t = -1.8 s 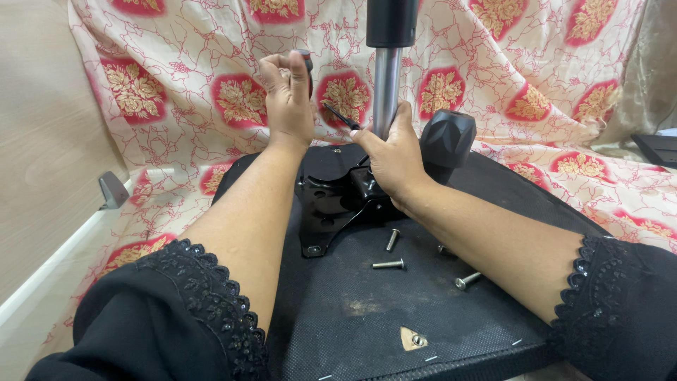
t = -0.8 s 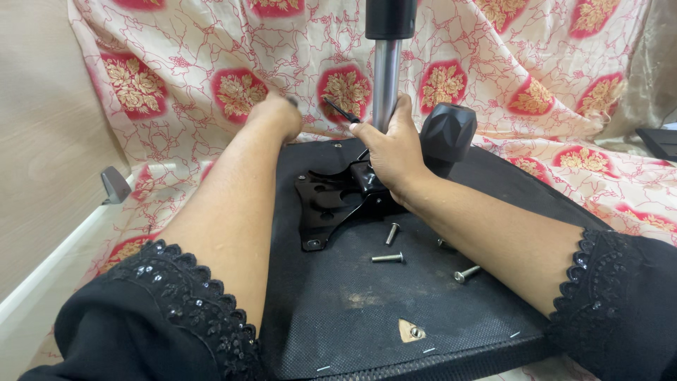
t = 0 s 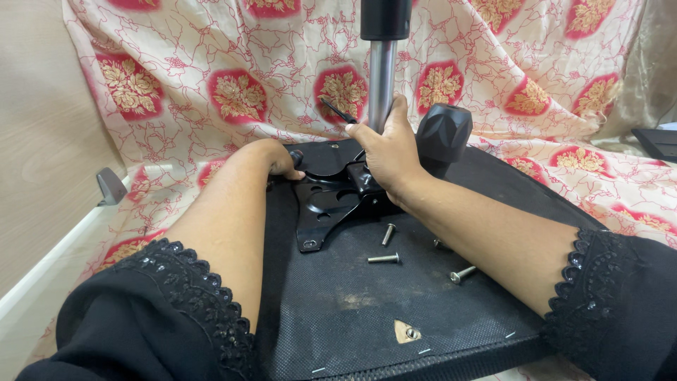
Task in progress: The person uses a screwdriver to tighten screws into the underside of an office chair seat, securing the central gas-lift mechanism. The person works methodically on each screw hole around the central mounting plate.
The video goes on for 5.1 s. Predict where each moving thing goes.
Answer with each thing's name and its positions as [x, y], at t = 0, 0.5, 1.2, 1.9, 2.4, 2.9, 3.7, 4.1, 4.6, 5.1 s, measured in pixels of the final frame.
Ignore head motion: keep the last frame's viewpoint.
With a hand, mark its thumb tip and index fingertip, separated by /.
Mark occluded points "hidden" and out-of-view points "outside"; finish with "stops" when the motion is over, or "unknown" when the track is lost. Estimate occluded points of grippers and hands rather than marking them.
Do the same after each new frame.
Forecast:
red and black screwdriver: [279, 175] [275, 180] hidden hidden [308, 167] [392, 100] [533, 102] [514, 120] [511, 128] [510, 136]
left hand: [303, 179]/[278, 176] [298, 181]/[285, 174] [302, 179]/[307, 114] [298, 172]/[294, 134] [317, 115]/[312, 115] [417, 68]/[377, 4] [379, 145]/[373, 131] [365, 143]/[363, 131] stops
right hand: [351, 126]/[374, 98] [351, 127]/[374, 100] [352, 126]/[374, 100] [351, 127]/[374, 99] [349, 124]/[389, 91] [348, 103]/[364, 58] [531, 65]/[596, 15] [499, 92]/[557, 23] [496, 103]/[546, 35] [499, 87]/[543, 46]

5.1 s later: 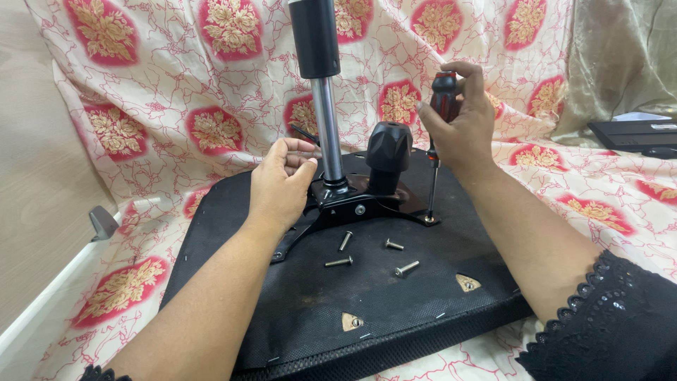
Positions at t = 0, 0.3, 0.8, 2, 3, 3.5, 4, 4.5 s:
right hand: [421, 104]/[445, 69] [429, 100]/[427, 68] [438, 83]/[456, 85] [419, 89]/[445, 88] [415, 99]/[443, 95] [466, 77]/[442, 81] [454, 89]/[431, 95] [461, 85]/[436, 91]

